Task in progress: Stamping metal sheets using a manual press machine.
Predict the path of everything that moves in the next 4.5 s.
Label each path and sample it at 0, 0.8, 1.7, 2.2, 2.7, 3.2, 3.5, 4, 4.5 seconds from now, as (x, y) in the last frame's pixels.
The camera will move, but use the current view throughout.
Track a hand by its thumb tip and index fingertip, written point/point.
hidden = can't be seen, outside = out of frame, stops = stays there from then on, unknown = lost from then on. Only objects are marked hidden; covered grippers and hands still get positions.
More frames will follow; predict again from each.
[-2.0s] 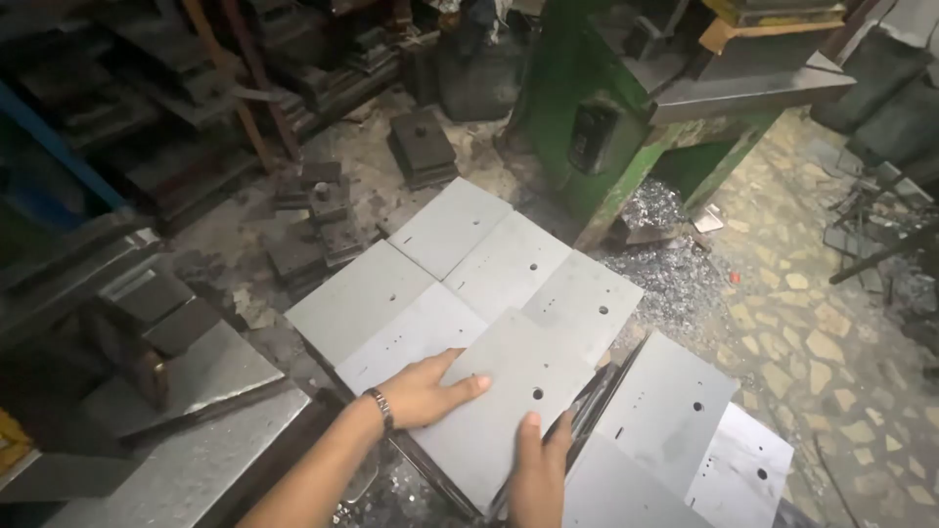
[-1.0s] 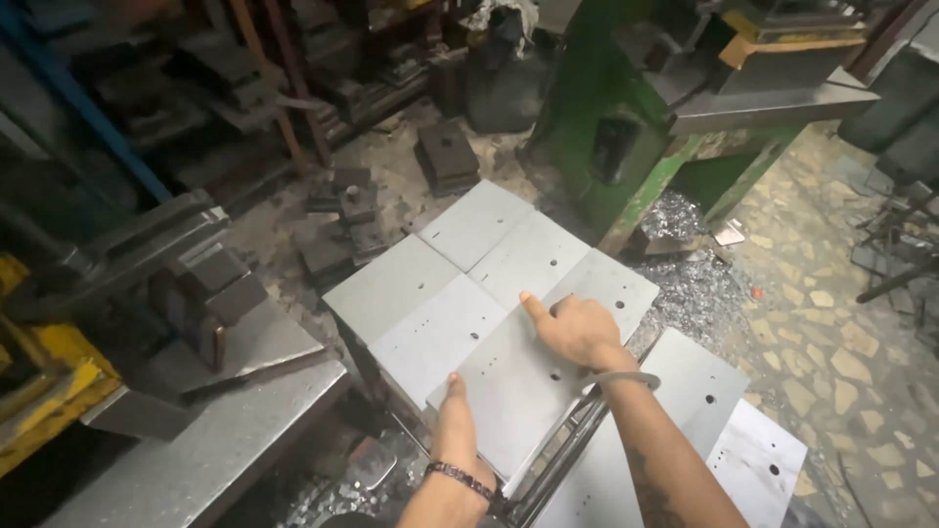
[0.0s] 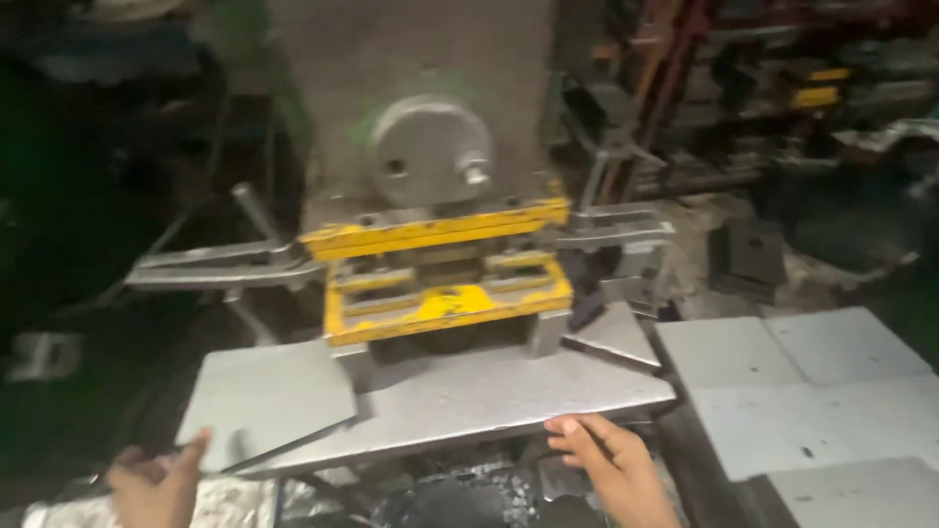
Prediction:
grey metal sheet: (267, 399) (392, 339) (364, 258) (364, 250) (364, 255) (378, 290) (423, 373) (403, 374) (377, 376)
grey metal sheet: hidden outside outside outside outside outside (2, 472) (65, 444) (275, 284)
left hand: (202, 438)/(144, 458) (277, 406)/(298, 404) (210, 383)/(202, 373) (305, 442)/(236, 389) (311, 440)/(239, 394) (314, 443)/(244, 392) (276, 459)/(250, 409) (161, 406)/(184, 402) (264, 326)/(282, 319)
right hand: (569, 430)/(554, 426) (419, 418)/(404, 404) (356, 257)/(359, 267) (357, 250)/(356, 264) (355, 250)/(355, 263) (385, 319)/(382, 332) (429, 411)/(427, 403) (385, 479)/(373, 458) (363, 281)/(355, 288)

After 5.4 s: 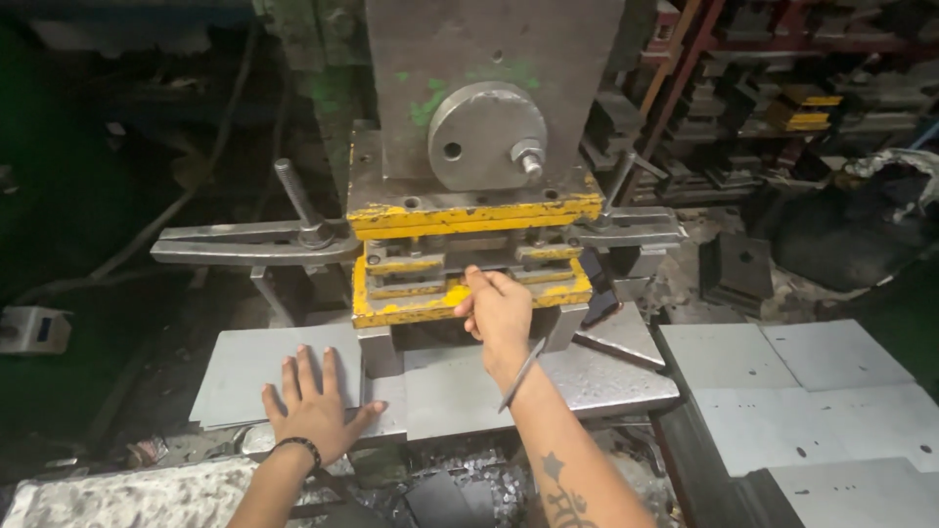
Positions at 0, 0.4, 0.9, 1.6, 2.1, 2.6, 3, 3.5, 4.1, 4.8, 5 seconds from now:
grey metal sheet: (472, 274) (468, 276) (472, 275) (474, 382) (460, 393) stops
grey metal sheet: (273, 374) (273, 374) (273, 374) (268, 389) (495, 373) (473, 279) (465, 281) (469, 277) (470, 274) (465, 272) (462, 282)
left hand: (381, 406)/(325, 349) (381, 406)/(325, 350) (383, 406)/(328, 350) (330, 412)/(317, 373) (381, 363)/(390, 360) (372, 326)/(389, 320) (333, 350)/(307, 335) (367, 422)/(328, 375) stops
right hand: (471, 268)/(463, 283) (470, 270)/(462, 282) (474, 270)/(468, 276) (484, 407)/(474, 427) (449, 453)/(442, 415) (467, 276)/(459, 284) (469, 271)/(462, 282) (473, 269)/(462, 281) (476, 266)/(472, 272) (470, 264)/(468, 276) (469, 274)/(469, 282)

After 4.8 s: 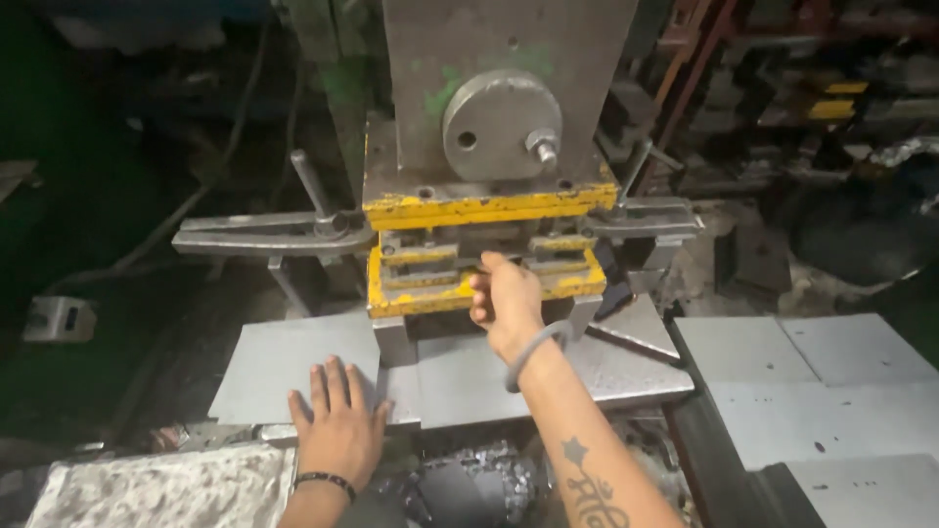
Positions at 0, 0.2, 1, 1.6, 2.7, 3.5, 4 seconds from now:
grey metal sheet: (484, 261) (482, 271) (470, 394) stops
grey metal sheet: (293, 370) (293, 370) (392, 400) (487, 273) (500, 327) (487, 270) (485, 270)
left hand: (385, 408)/(347, 365) (381, 408)/(347, 364) (289, 325)/(300, 348) (399, 313)/(414, 307) (432, 331)/(446, 334) (343, 344)/(350, 349) (337, 434)/(336, 383)
right hand: (487, 256)/(485, 268) (486, 265)/(485, 273) (470, 473)/(461, 472) (484, 278)/(476, 283) (488, 427)/(465, 419) (485, 266)/(481, 277) (487, 263)/(477, 275)

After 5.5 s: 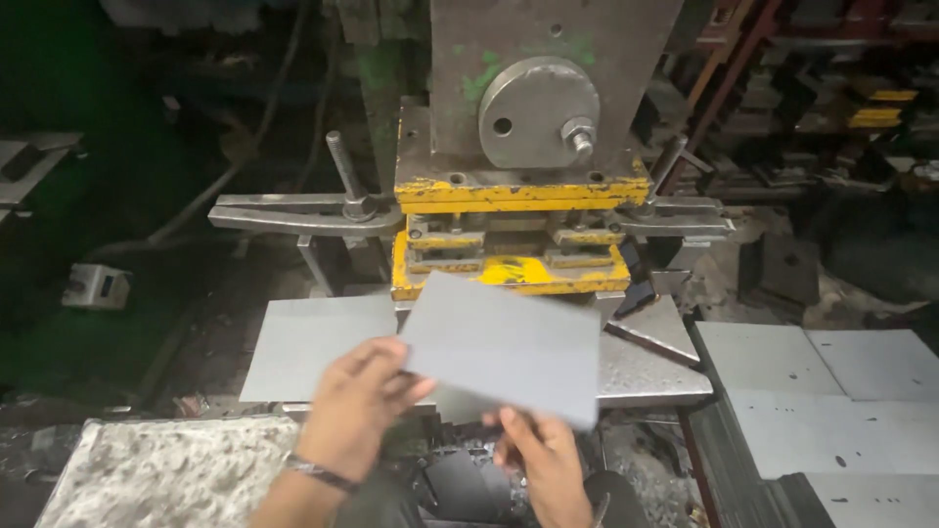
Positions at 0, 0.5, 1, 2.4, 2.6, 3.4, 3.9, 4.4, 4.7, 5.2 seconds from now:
grey metal sheet: (502, 349) (513, 258) (505, 255) (524, 357) (486, 384) stops
grey metal sheet: (311, 346) (311, 346) (311, 346) (318, 350) (301, 351) (508, 269) (519, 294) (529, 324) (513, 289) (510, 251)
left hand: (395, 347)/(405, 354) (407, 317)/(425, 316) (408, 403)/(364, 349) (390, 415)/(365, 364) (354, 389)/(347, 360) (424, 302)/(435, 296) (421, 334)/(414, 286) (465, 315)/(469, 319) (430, 283)/(442, 291) (362, 316)/(375, 316)
right hand: (511, 419)/(500, 416) (505, 254)/(501, 257) (510, 250)/(504, 262) (534, 411)/(521, 419) (530, 425)/(515, 449) (512, 282)/(502, 290) (542, 335)/(533, 344) (527, 391)/(512, 380) (522, 317)/(508, 325) (510, 247)/(505, 257)

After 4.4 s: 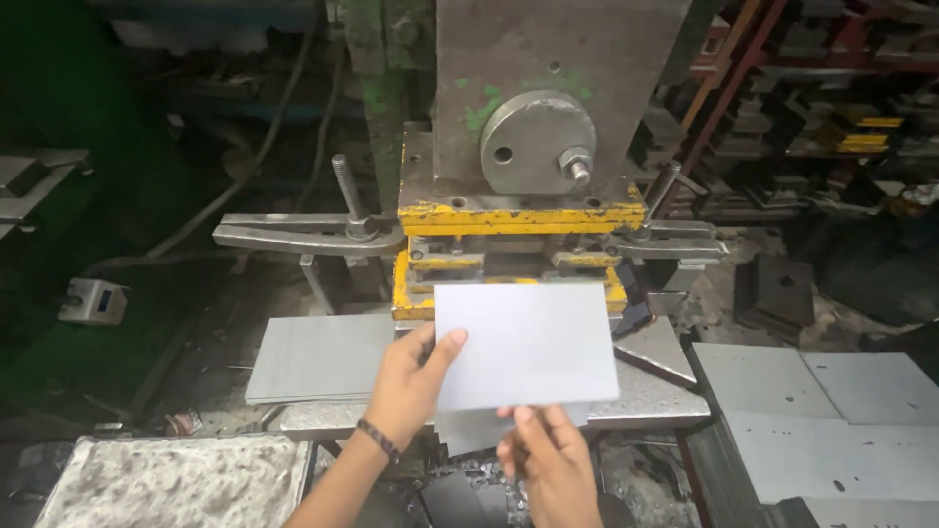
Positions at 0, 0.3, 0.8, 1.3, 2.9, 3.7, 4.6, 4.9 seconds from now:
grey metal sheet: (525, 345) (510, 312) (505, 272) (507, 269) (495, 396) stops
grey metal sheet: (318, 358) (318, 358) (318, 358) (318, 358) (442, 382) (509, 271) stops
grey metal sheet: hidden hidden hidden hidden (300, 362) (300, 362) (316, 374) (296, 351)
left hand: (462, 335)/(466, 340) (428, 303)/(439, 311) (360, 335)/(373, 336) (406, 425)/(368, 365) (327, 366)/(352, 355) (383, 347)/(389, 336) (375, 440)/(366, 401) (338, 364)/(337, 344)
right hand: (523, 412)/(508, 400) (518, 337)/(504, 346) (507, 268)/(501, 278) (506, 269)/(497, 279) (479, 472)/(473, 443) (494, 270)/(488, 278) (508, 269)/(497, 281) (510, 269)/(502, 283)

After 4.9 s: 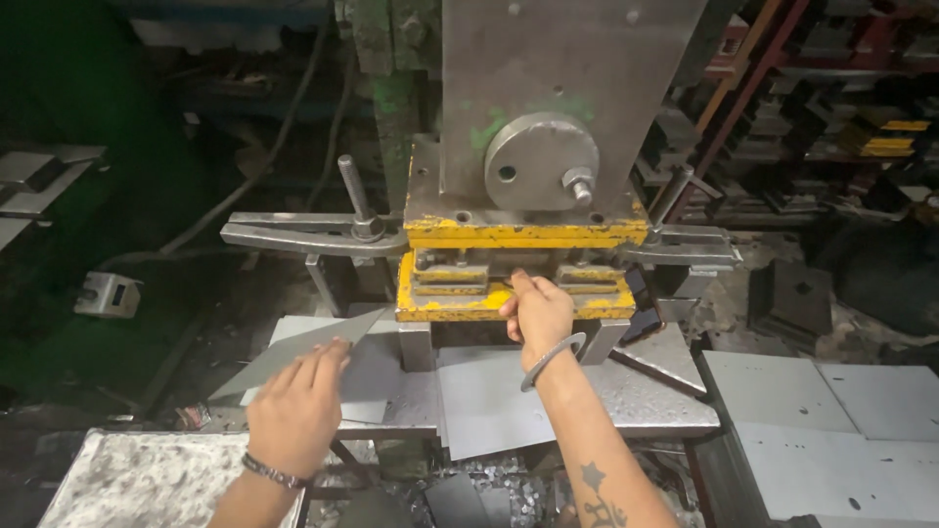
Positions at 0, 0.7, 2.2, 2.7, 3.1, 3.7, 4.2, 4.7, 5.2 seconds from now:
grey metal sheet: (514, 276) (519, 275) (513, 278) (518, 365) (492, 413) stops
grey metal sheet: (301, 352) (324, 340) (235, 406) (286, 388) (511, 354) (510, 270) (519, 276) (519, 275) (533, 381)
grey metal sheet: hidden hidden (367, 375) (367, 375) (367, 375) (367, 375) (330, 384) (330, 386) (296, 400)
left hand: (343, 365)/(343, 345) (242, 286)/(248, 293) (151, 457)/(166, 467) (200, 448)/(221, 431) (417, 380)/(432, 378) (372, 374)/(389, 372) (263, 404)/(270, 398) (255, 433)/(267, 436) (213, 461)/(229, 451)
right hand: (517, 272)/(509, 287) (518, 272)/(510, 286) (522, 277)/(521, 278) (533, 418)/(532, 448) (512, 432)/(504, 436) (507, 276)/(506, 282) (516, 273)/(506, 286) (516, 272)/(518, 277) (541, 431)/(537, 452)

